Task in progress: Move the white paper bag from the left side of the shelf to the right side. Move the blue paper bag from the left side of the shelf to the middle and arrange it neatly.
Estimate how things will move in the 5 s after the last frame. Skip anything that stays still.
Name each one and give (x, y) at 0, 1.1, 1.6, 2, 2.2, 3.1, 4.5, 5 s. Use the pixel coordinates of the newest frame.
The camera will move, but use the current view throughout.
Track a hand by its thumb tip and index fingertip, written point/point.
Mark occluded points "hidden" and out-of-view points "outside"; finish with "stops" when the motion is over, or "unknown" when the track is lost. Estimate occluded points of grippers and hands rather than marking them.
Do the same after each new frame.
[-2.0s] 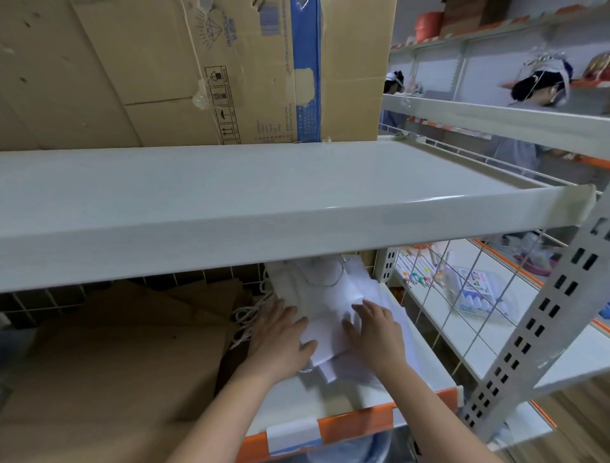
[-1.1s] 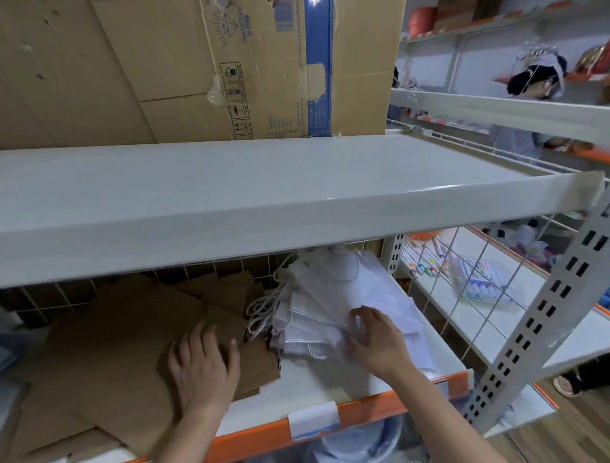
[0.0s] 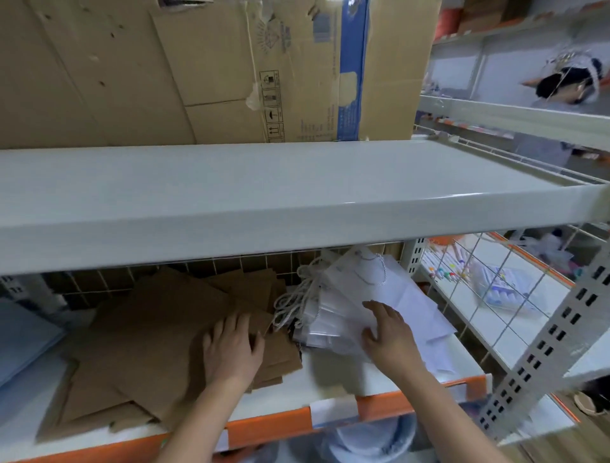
stack of white bags with rope handles: (362, 305) (292, 322) stops
left hand: (257, 331)/(247, 316) outside outside outside outside outside outside outside
right hand: (368, 333)/(364, 309) outside outside outside outside outside outside outside

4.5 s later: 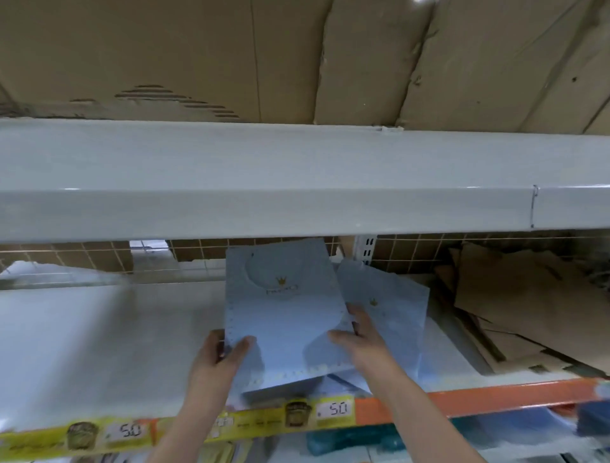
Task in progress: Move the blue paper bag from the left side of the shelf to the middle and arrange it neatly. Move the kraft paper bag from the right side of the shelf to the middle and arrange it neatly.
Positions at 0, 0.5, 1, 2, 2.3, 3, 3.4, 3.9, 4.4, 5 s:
blue paper bag with crown logo: (284, 313) (347, 328) (340, 330) hidden hidden hidden hidden hidden hidden hidden
stack of blue paper bags: (381, 320) (381, 320) (389, 328) (307, 304) (307, 304) (266, 328) (267, 326) (251, 319) stops
stack of brown kraft paper bags: (529, 305) (529, 305) (529, 305) (529, 305) (529, 305) (529, 305) (529, 305) (529, 305) (529, 305) (516, 312)
left hand: (245, 338)/(240, 340) (278, 345)/(254, 324) (313, 311)/(311, 320) (295, 304)/(267, 276) (305, 323)/(275, 288) (256, 334)/(228, 340) (248, 339)/(247, 313) (317, 323)/(304, 302) (449, 317)/(418, 297) (495, 287)/(456, 304)
right hand: (324, 333)/(337, 305) (393, 336)/(403, 317) (381, 330)/(395, 321) (350, 315)/(361, 273) (348, 321)/(355, 286) (306, 356)/(305, 339) (306, 361)/(312, 325) (381, 341)/(378, 329) (527, 319)/(511, 308) (603, 300)/outside

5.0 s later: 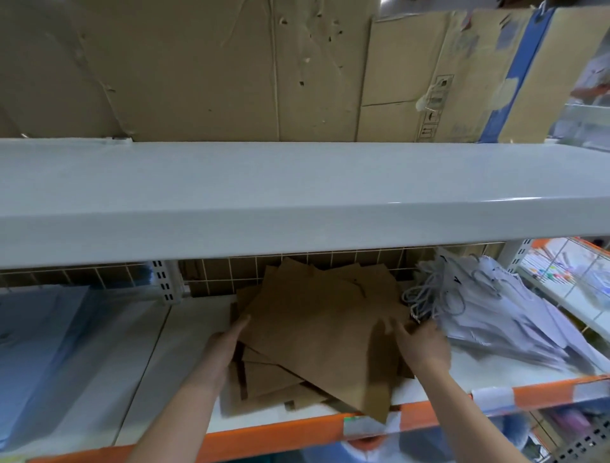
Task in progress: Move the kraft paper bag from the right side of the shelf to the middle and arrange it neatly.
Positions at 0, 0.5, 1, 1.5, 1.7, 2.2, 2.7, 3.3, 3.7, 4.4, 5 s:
stack of brown kraft paper bags: (319, 334) (322, 335) (319, 339) (308, 346) (297, 354) (303, 362) (279, 344) (272, 326) (274, 326) (275, 331) (260, 329)
left hand: (253, 311)/(246, 329) (269, 308)/(273, 322) (265, 311)/(266, 329) (230, 334)/(239, 344) (220, 340)/(227, 349) (260, 340)/(254, 353) (227, 327)/(221, 321) (204, 327)/(201, 291) (166, 273)/(195, 271) (183, 298)/(185, 299) (209, 341)/(184, 335)
right hand: (393, 319)/(427, 326) (387, 321)/(430, 333) (381, 325)/(425, 340) (361, 328)/(399, 327) (353, 326)/(380, 312) (349, 335)/(389, 335) (339, 321)/(362, 304) (331, 327)/(355, 285) (352, 296)/(356, 268) (352, 303)/(356, 289) (301, 336)/(322, 322)

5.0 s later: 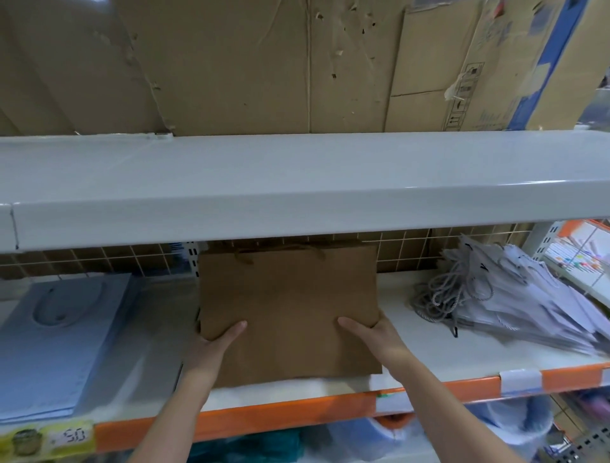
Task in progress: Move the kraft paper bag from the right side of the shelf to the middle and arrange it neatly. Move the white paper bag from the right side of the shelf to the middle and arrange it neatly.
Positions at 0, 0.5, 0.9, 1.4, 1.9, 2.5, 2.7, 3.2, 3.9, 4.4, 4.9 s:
stack of white bags with rope handles: (519, 296) (519, 296) (519, 296) (519, 296) (519, 296) (505, 293) (501, 294) (516, 291) (480, 296) (489, 298) (490, 304)
stack of brown kraft paper bags: (289, 315) (266, 331) (270, 329) (267, 329) (238, 327) stops
left hand: (250, 323)/(225, 317) (216, 319)/(199, 337) (233, 316)/(233, 297) (241, 320)/(238, 303) (314, 295)/(296, 278) (478, 286)/(441, 283) (494, 279)/(466, 275) (505, 268)/(479, 273) (425, 268)/(430, 266) (455, 257)/(460, 254) (465, 267)/(456, 267)
right hand: (336, 318)/(352, 307) (315, 318)/(329, 317) (314, 325)/(325, 298) (317, 328)/(325, 302) (376, 302)/(375, 283) (536, 278)/(549, 261) (537, 294)/(533, 278) (537, 300)/(501, 285) (578, 305)/(605, 300) (597, 300)/(588, 280) (562, 276)/(559, 282)

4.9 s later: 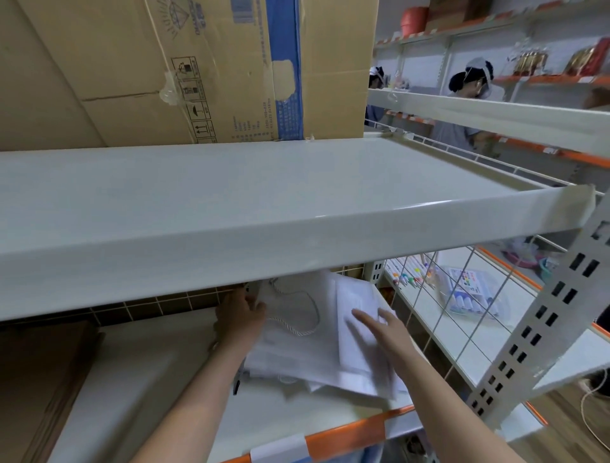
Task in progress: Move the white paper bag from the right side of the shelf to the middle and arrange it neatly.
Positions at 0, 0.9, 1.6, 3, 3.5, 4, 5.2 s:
stack of white bags with rope handles: (315, 336) (289, 350) (259, 348) (231, 367) (231, 360) (231, 361) (225, 359)
left hand: (261, 303)/(254, 303) (247, 336)/(245, 341) (190, 411)/(192, 383) (141, 337)/(149, 336) (96, 292)/(121, 295) (150, 293)/(152, 306) (282, 317)/(291, 278)
right hand: (349, 309)/(374, 308) (322, 344)/(341, 338) (310, 362)/(305, 330) (281, 372)/(274, 341) (279, 360)/(274, 337) (273, 360)/(273, 332) (275, 367)/(270, 343)

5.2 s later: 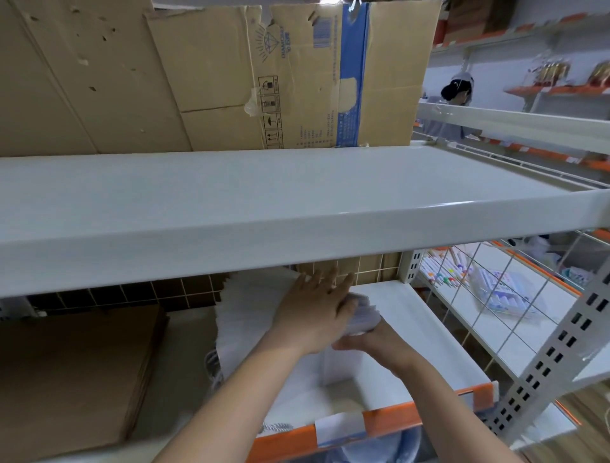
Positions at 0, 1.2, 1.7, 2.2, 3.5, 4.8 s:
stack of white bags with rope handles: (286, 342) (295, 351) (297, 346) (295, 346) (279, 347) (261, 344)
left hand: (353, 299)/(350, 269) (189, 273)/(199, 299) unknown
right hand: (337, 348)/(331, 327) (346, 352)/(339, 331) (341, 349)/(344, 315) (340, 341)/(342, 324) (315, 332)/(338, 328) (310, 331)/(323, 315)

